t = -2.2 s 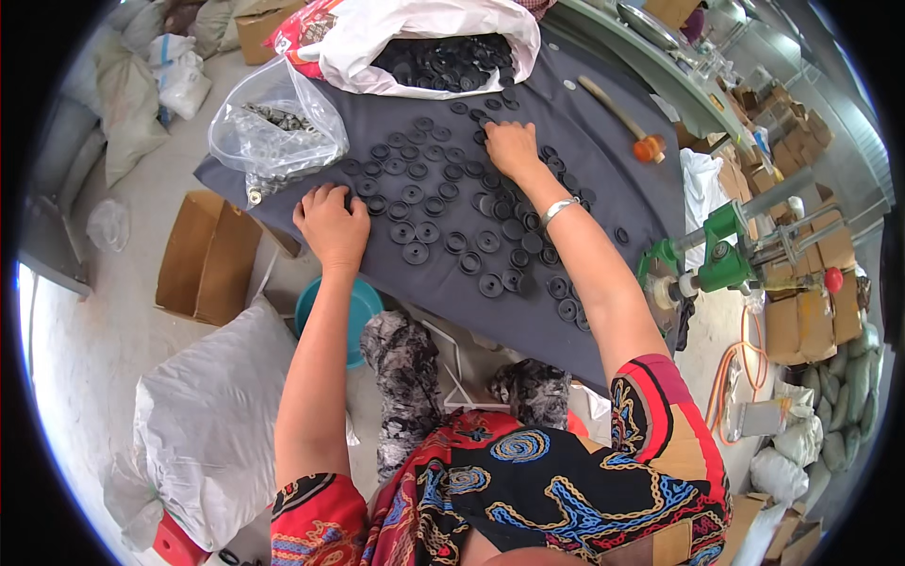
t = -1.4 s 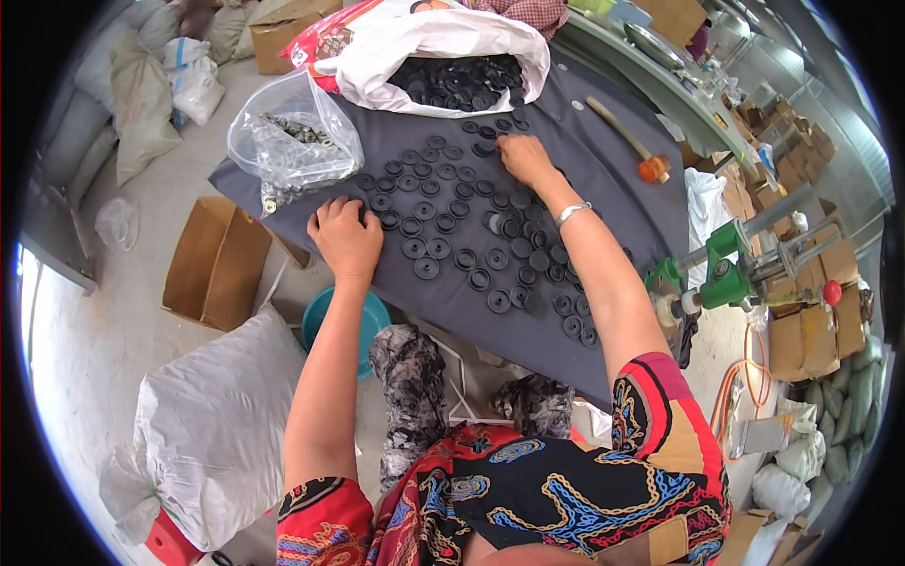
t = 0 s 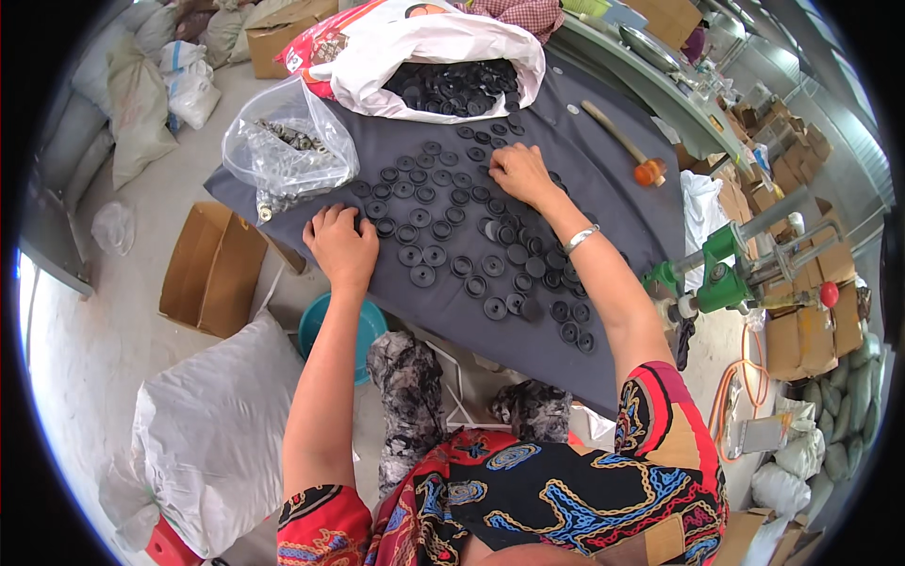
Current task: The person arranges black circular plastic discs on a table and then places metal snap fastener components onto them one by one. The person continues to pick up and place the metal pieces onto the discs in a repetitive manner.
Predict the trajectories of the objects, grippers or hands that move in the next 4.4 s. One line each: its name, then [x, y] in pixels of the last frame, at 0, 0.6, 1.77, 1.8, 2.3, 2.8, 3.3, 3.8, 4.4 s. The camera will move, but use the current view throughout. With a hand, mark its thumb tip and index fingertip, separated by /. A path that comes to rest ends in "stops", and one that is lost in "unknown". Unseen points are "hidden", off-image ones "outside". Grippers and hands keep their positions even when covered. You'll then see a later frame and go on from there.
black plastic disc: hidden hidden [548, 135] [552, 135] [527, 142] [529, 162] hidden hidden hidden
right hand: [496, 172]/[495, 169] [482, 147]/[470, 134] [546, 139]/[547, 134] [549, 140]/[550, 134] [529, 146]/[532, 139] [530, 197]/[531, 190] [514, 191]/[503, 185] [518, 208]/[508, 200] [487, 239]/[496, 228]

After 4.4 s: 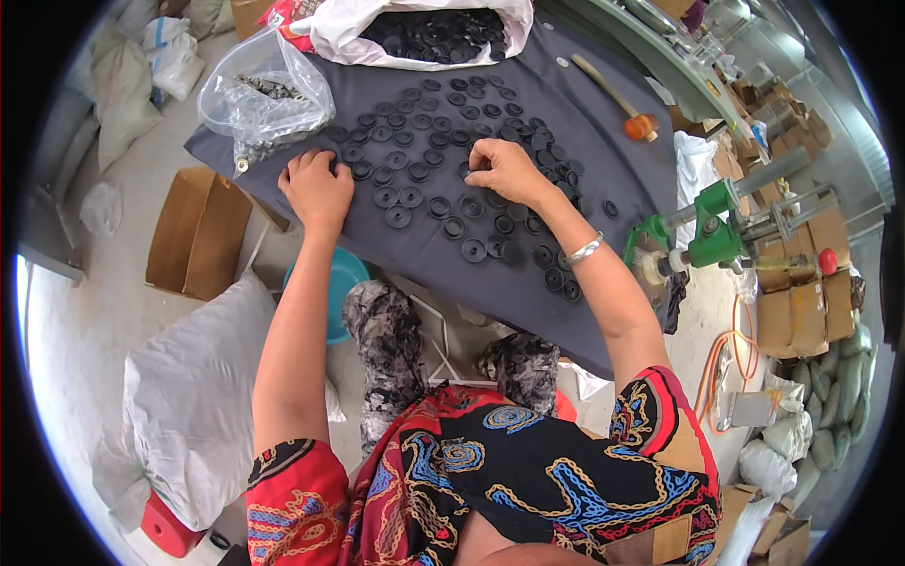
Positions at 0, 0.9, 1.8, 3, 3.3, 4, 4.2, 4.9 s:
right hand: [468, 183]/[477, 172] [496, 207]/[492, 191] [505, 229]/[509, 214] [529, 270]/[536, 265] [486, 197]/[491, 184] [466, 178]/[473, 168] [502, 167]/[504, 157] [495, 161]/[492, 142]

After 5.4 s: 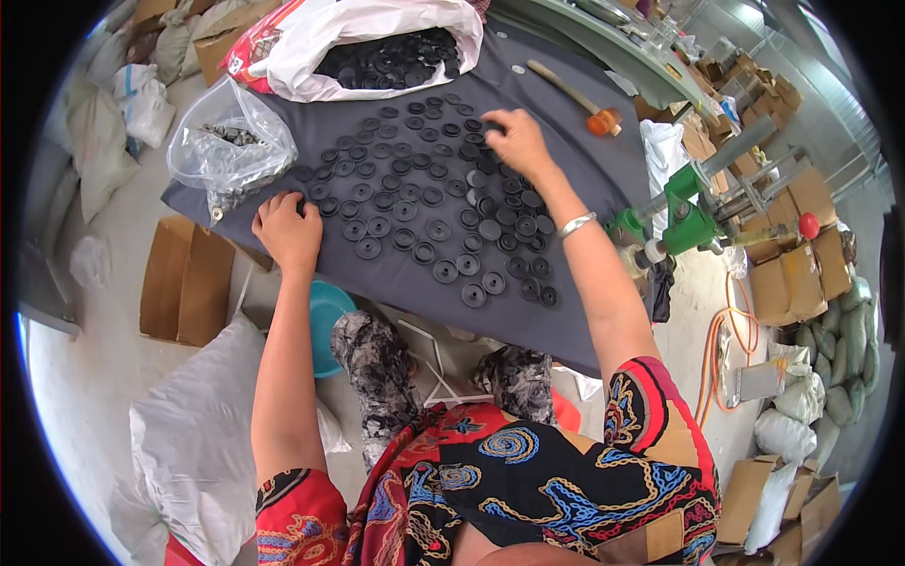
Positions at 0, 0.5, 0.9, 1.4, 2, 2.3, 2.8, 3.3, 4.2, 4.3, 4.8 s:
black plastic disc: hidden hidden hidden hidden hidden hidden hidden [513, 137] [529, 134] [537, 144] [537, 144]
right hand: [491, 136]/[487, 121] [499, 125]/[505, 119] [472, 159]/[466, 144] [488, 143]/[478, 132] [469, 157]/[462, 150] [440, 170]/[436, 153] [501, 157]/[497, 148] [514, 147]/[512, 132] [527, 141]/[528, 131] [518, 147]/[518, 137] [490, 188]/[480, 176]

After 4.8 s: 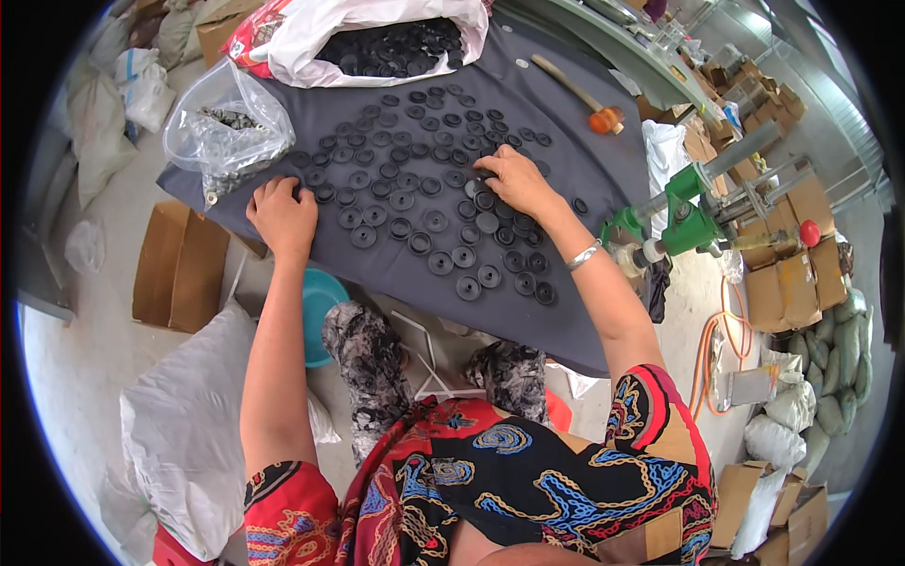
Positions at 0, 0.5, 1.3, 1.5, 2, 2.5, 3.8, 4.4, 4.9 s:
black plastic disc: [484, 173] [486, 166] [501, 142] [532, 135] [535, 136] [535, 136] hidden hidden hidden
black plastic disc: hidden hidden hidden hidden [524, 149] [565, 143] [570, 153] stops
right hand: [488, 181]/[479, 168] [498, 162]/[488, 156] [503, 147]/[499, 136] [538, 137]/[532, 129] [518, 155]/[524, 150] [556, 146]/[561, 137] [550, 178]/[541, 167] [558, 171]/[557, 161] [548, 164]/[547, 152]

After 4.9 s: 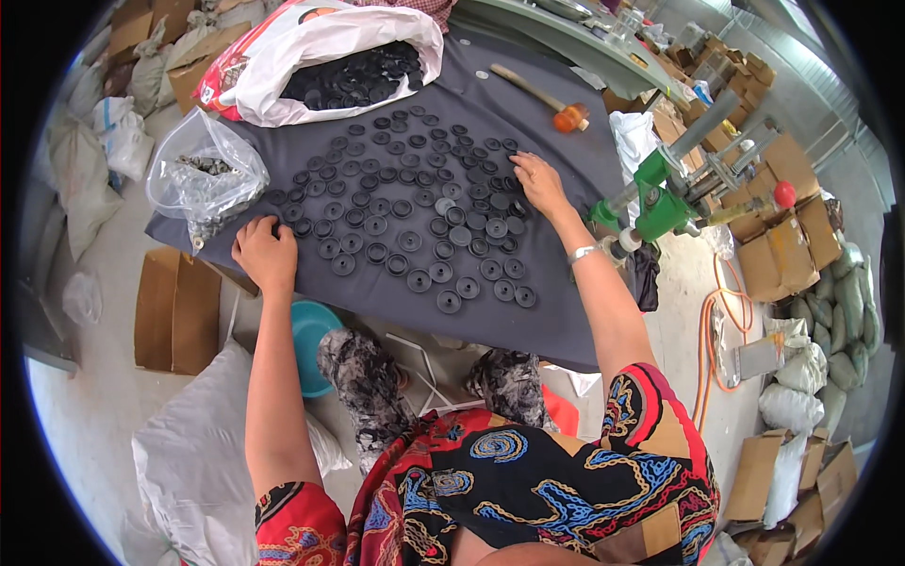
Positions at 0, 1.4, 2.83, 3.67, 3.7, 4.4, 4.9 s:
right hand: [515, 170]/[512, 158] [536, 217]/[532, 205] [512, 235]/[507, 215] [514, 247]/[509, 237] [511, 248]/[505, 237] [500, 255]/[494, 241] [497, 259]/[492, 242]

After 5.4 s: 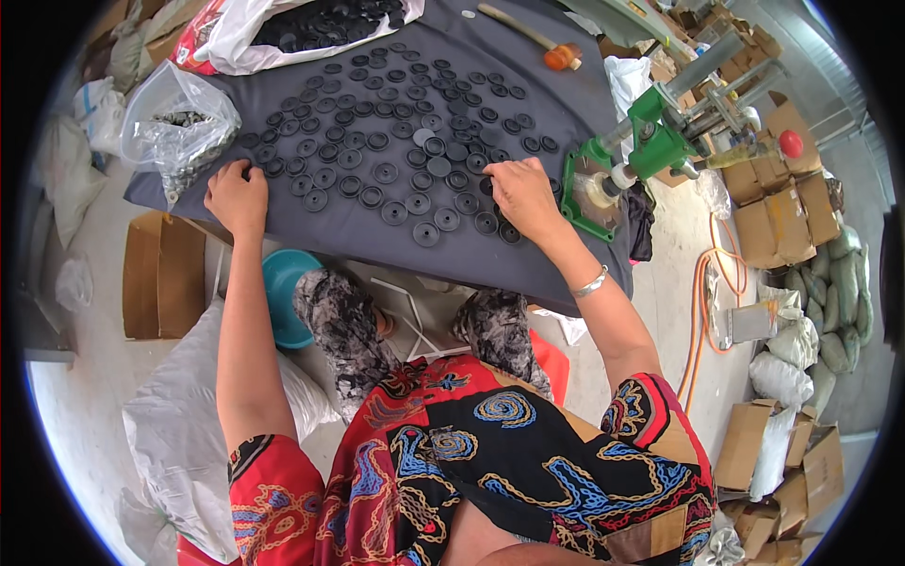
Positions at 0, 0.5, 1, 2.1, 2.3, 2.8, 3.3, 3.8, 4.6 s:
black plastic disc: [434, 146] [434, 146] [434, 146] [434, 146] [429, 139] [419, 135] hidden hidden hidden
gray plastic disc: [423, 137] [423, 137] [423, 137] [423, 137] [423, 137] [423, 137] [423, 137] [423, 137] [434, 106]
right hand: [491, 184]/[487, 174] [501, 179]/[488, 174] [462, 160]/[456, 144] [477, 145]/[477, 135] [432, 145]/[437, 132] [415, 145]/[417, 129] [396, 165]/[393, 148] [440, 126]/[440, 119] [427, 116]/[429, 101]

